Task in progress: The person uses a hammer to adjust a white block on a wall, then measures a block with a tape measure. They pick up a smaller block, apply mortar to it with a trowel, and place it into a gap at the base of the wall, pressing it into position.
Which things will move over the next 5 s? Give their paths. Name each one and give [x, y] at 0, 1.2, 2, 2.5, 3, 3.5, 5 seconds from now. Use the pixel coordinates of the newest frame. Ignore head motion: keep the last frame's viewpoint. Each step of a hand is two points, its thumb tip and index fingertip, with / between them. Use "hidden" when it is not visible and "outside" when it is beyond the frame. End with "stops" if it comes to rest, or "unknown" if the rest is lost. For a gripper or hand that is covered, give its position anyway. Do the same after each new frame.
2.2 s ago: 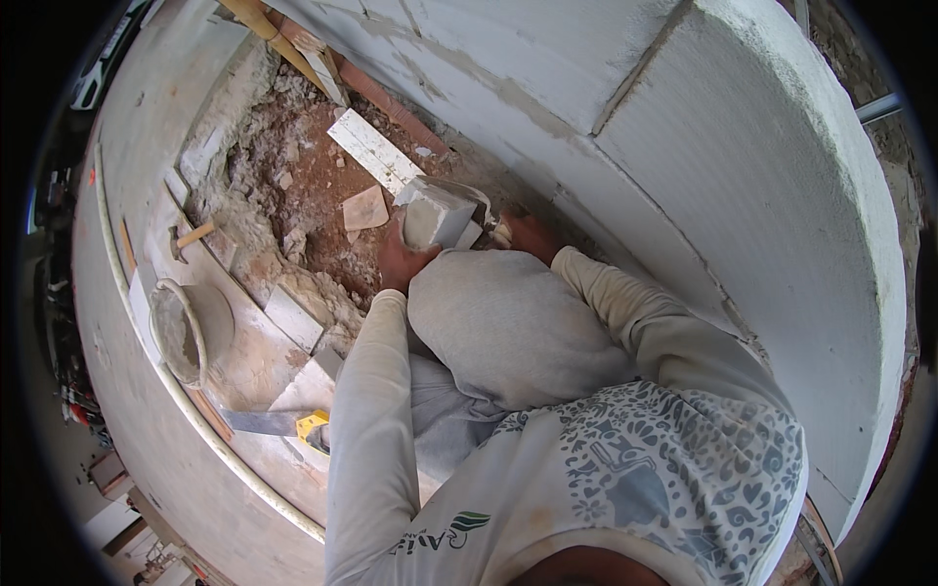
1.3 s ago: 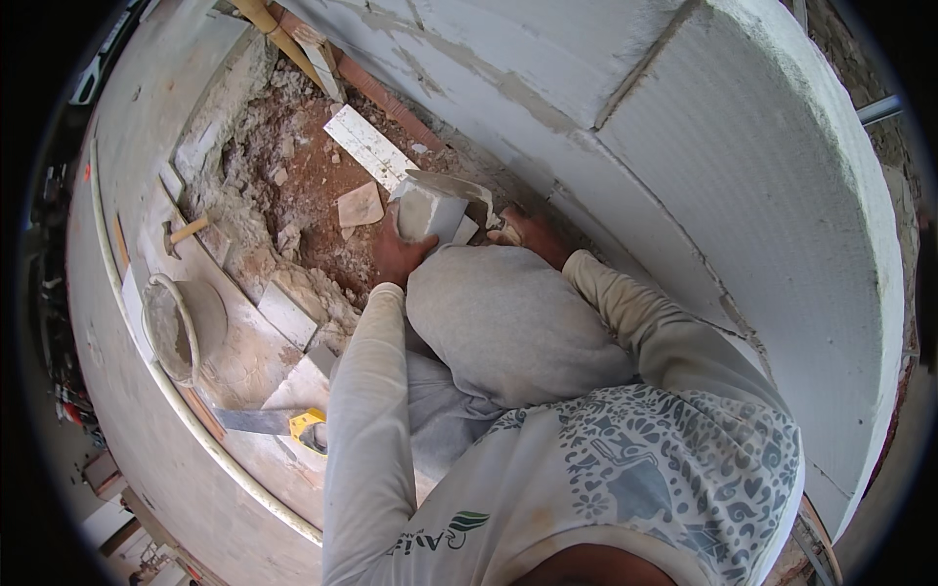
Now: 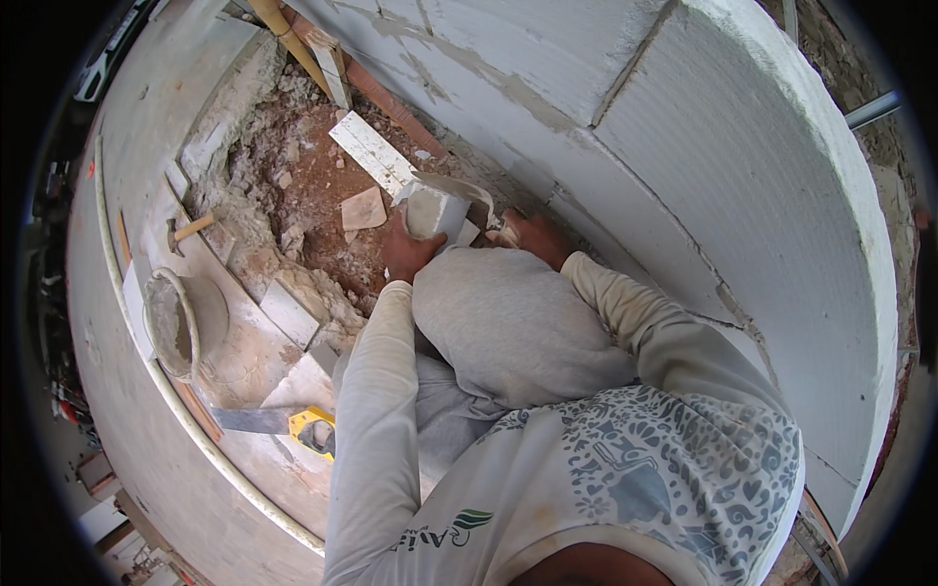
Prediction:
small white concrete block: [434, 211] [436, 210] [434, 216] [432, 212] [405, 226] [408, 220] [413, 216]
mortar trowel: [475, 196] [491, 197] [414, 164] [440, 138] [454, 154] [436, 191] [431, 189]
left hand: [443, 237]/[403, 204] [442, 236]/[403, 201] [448, 251]/[405, 199] [428, 250]/[383, 221] [404, 226]/[368, 197] [420, 223]/[369, 201] [420, 223]/[371, 201]
right hand: [490, 240]/[507, 225] [503, 225]/[515, 212] [436, 201]/[453, 189] [454, 179]/[475, 180] [471, 197]/[482, 190] [461, 238]/[467, 214] [457, 234]/[467, 214]

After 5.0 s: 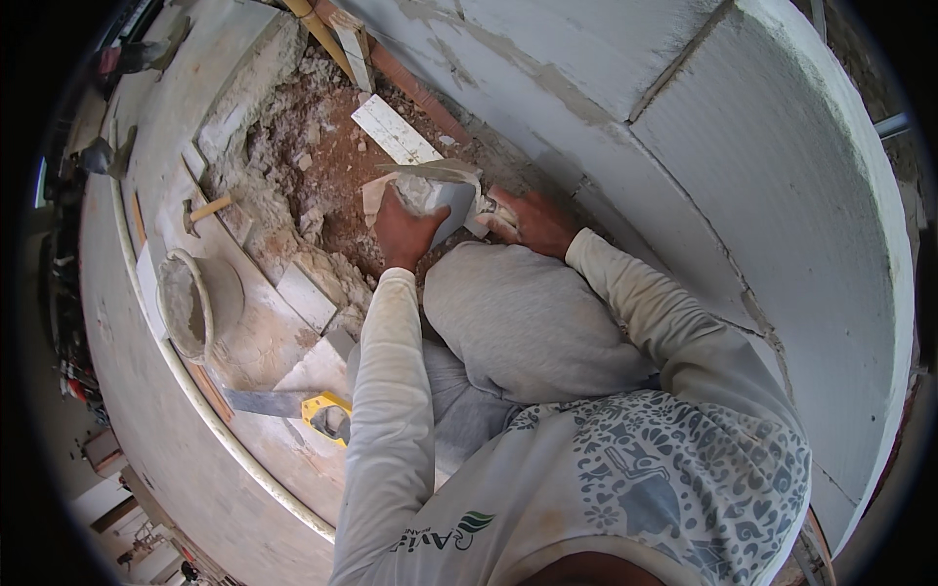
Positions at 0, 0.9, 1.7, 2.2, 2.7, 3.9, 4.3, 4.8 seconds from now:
mortar trowel: [457, 176] [460, 174] [455, 163] [449, 185] [475, 175] [492, 172] [458, 167] [481, 174]
right hand: [483, 223]/[493, 203] [503, 219]/[513, 201] [490, 216]/[497, 200] [484, 224]/[493, 206] [495, 218]/[503, 201] [495, 202]/[506, 193] stops

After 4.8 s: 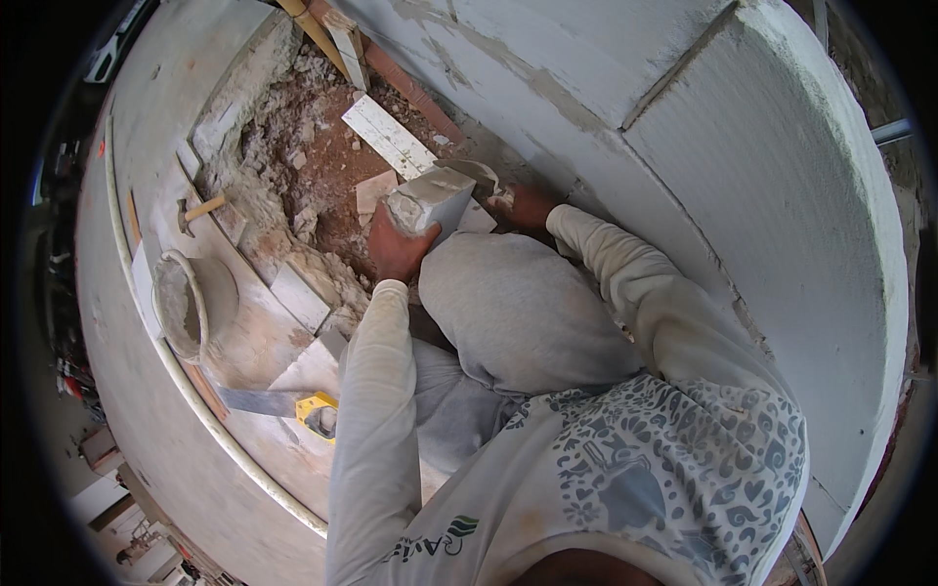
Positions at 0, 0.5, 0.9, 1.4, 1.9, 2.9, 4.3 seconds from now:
small white concrete block: [432, 204] [439, 200] [433, 201] [431, 208] [435, 211] [430, 209] [403, 230]
mortar trowel: [475, 174] [477, 167] [448, 157] [435, 227] [455, 204] [465, 192] [447, 163]
left hand: [432, 224]/[385, 199] [443, 225]/[393, 198] [445, 225]/[399, 198] [438, 243]/[406, 206] [440, 242]/[413, 208] [430, 240]/[409, 204] [376, 210]/[379, 213]
right hand: [484, 205]/[498, 197] [489, 202]/[502, 194] [469, 204]/[484, 181] [454, 280]/[471, 263] [462, 260]/[483, 249] [454, 244]/[474, 231] [451, 226]/[465, 189]

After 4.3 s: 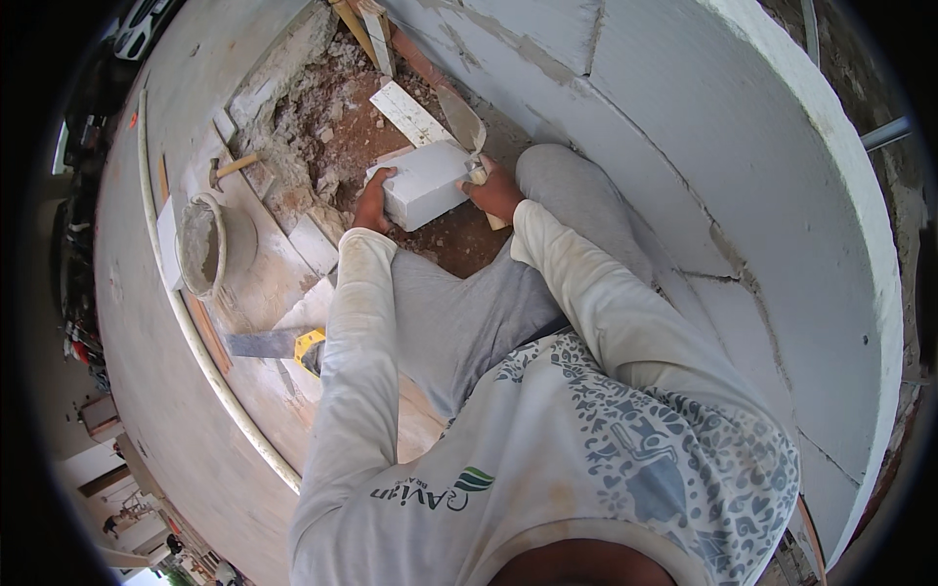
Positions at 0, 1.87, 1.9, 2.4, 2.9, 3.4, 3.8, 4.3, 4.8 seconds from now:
small white concrete block: [422, 185] [448, 157] [447, 157] [434, 194] [441, 192] [438, 200] [445, 196] [442, 195] [436, 171]
mortar trowel: [466, 127] [489, 106] [485, 103] [430, 150] [456, 149] [440, 152] [456, 151] [457, 151] [452, 157]
left hand: [399, 164]/[402, 171] [446, 173]/[411, 154] [441, 168]/[409, 154] [421, 168]/[402, 175] [424, 170]/[399, 185] [427, 170]/[407, 186] [431, 168]/[411, 182] [435, 171]/[406, 181] [450, 181]/[425, 157]
right hand: [466, 182]/[482, 153] [472, 164]/[482, 148] [471, 163]/[482, 147] [453, 189]/[468, 173] [463, 188]/[476, 174] [460, 194]/[474, 181] [464, 188]/[478, 177] [465, 188]/[478, 176] [466, 197]/[479, 182]

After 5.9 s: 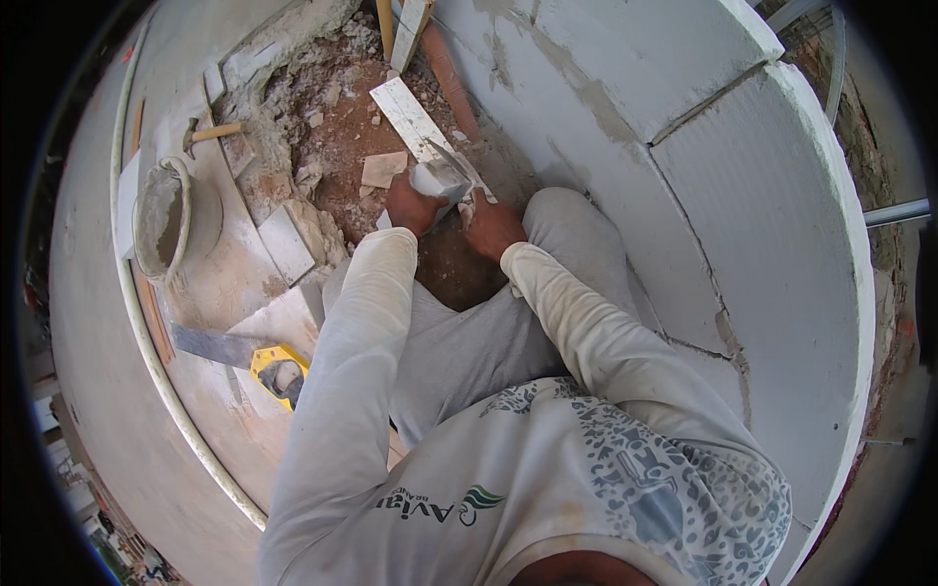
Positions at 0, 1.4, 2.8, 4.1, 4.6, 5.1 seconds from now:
right hand: [460, 214]/[474, 202] [456, 224]/[468, 209] [453, 236]/[465, 217] [455, 234]/[467, 210] [465, 221]/[473, 209] [464, 221]/[474, 203]

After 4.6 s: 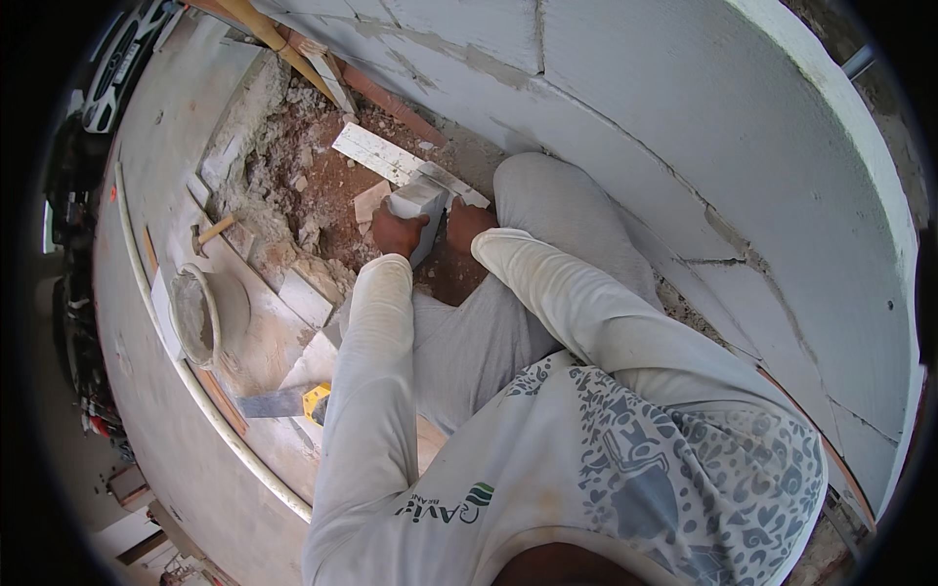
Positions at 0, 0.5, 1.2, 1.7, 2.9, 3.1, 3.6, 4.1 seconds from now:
mortar trowel: [441, 180] [438, 183] [422, 191] [444, 188] [430, 192] [436, 186] [436, 188] [431, 194]
left hand: [425, 217]/[390, 200] [427, 224]/[396, 210] [436, 232]/[402, 223] [441, 233]/[406, 223] [440, 234]/[400, 225] [441, 233]/[397, 222] stops

